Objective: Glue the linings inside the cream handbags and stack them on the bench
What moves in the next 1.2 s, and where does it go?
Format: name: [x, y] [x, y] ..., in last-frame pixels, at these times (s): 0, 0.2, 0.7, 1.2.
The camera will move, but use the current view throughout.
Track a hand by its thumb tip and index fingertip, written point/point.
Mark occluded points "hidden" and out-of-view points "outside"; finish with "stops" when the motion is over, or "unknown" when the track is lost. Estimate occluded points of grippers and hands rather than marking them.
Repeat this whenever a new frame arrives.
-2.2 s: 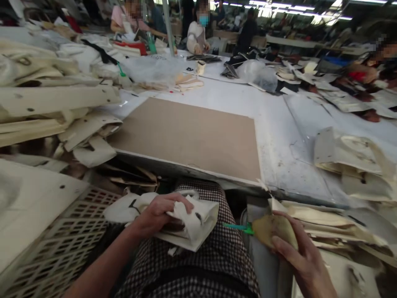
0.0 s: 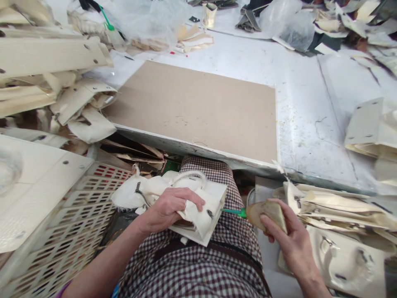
glue bottle with green nozzle: [265, 215] [266, 224] [264, 226] [312, 238]
cream handbag with handles: [181, 205] [181, 205] [181, 204] [178, 175]
left hand: [197, 210]/[199, 219] [197, 209]/[200, 217] [198, 212]/[200, 217] [169, 164]/[174, 164]
right hand: [262, 217]/[268, 204] [266, 220]/[266, 207] [267, 222]/[264, 209] [344, 247]/[303, 212]

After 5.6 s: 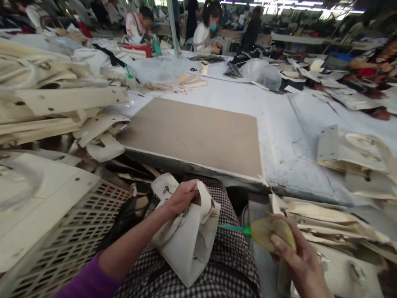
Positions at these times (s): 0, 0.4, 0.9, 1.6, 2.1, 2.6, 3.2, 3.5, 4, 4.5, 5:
glue bottle with green nozzle: hidden [261, 223] [261, 223] [256, 247] [257, 253] [261, 229] [259, 245] [256, 261] [268, 265] [264, 269] [300, 247]
cream handbag with handles: [187, 229] [186, 229] [188, 228] [187, 228] [187, 227] [187, 227] [188, 226] [187, 227] [188, 225] [187, 224] [172, 207]
left hand: [203, 191]/[208, 194] [202, 193]/[206, 196] [204, 194]/[203, 199] [204, 194]/[204, 199] [203, 192]/[206, 196] [203, 191]/[204, 197] [203, 192]/[206, 195] [203, 191]/[205, 196] [200, 191]/[205, 193] [197, 188]/[204, 189] [177, 209]/[183, 200]

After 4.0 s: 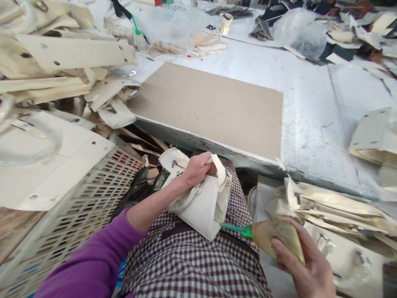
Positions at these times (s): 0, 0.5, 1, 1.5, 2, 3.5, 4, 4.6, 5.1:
glue bottle with green nozzle: [275, 239] [270, 241] [310, 228] [265, 212] [255, 195] [256, 212] [253, 216] [256, 209] [262, 204]
cream handbag with handles: [197, 195] [197, 194] [185, 175] [174, 197] [174, 195] [176, 195] [175, 194] [176, 193] [176, 189]
left hand: [211, 166]/[216, 168] [208, 162]/[215, 164] [190, 178]/[197, 170] [183, 204]/[187, 205] [181, 203]/[186, 206] [186, 199]/[188, 202] [186, 198]/[188, 201] [188, 198]/[189, 202] [185, 190]/[188, 193]
right hand: [274, 236]/[278, 222] [274, 238]/[275, 222] [316, 227]/[314, 214] [265, 210]/[271, 202] [252, 198]/[260, 185] [254, 209]/[258, 202] [254, 211]/[256, 204] [255, 207]/[261, 199] [260, 203]/[267, 194]

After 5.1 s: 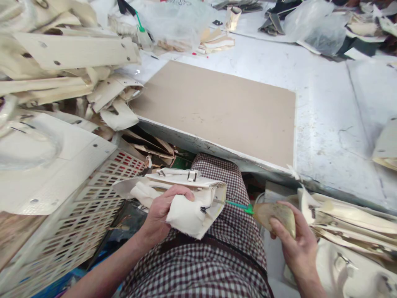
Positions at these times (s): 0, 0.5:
glue bottle with green nozzle: [273, 218] [265, 207]
right hand: [271, 217]/[278, 206] [262, 209]/[273, 197]

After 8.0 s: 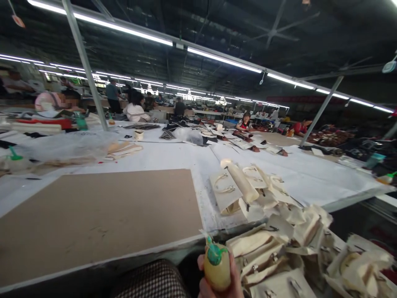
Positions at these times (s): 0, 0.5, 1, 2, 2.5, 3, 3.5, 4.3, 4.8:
glue bottle with green nozzle: hidden hidden [234, 270] outside outside outside outside outside outside

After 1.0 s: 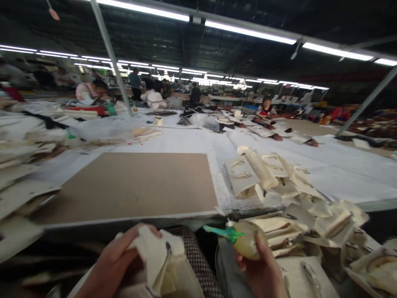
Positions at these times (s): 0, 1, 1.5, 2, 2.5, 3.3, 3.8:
glue bottle with green nozzle: [248, 239] [234, 263] [236, 285] [237, 288] [239, 271] [242, 288] [262, 267]
cream handbag with handles: [163, 267] outside outside outside outside outside [136, 257]
left hand: [147, 238]/[157, 239] [179, 233]/[173, 240] [181, 234]/[177, 239] [181, 233]/[176, 241] [182, 233]/[176, 241] [180, 232]/[175, 241] [148, 254]/[158, 253]
right hand: [258, 236]/[245, 232] [233, 269]/[235, 243] [235, 292]/[233, 262] [235, 292]/[234, 263] [235, 275]/[239, 253] [242, 285]/[237, 264] [264, 262]/[256, 248]

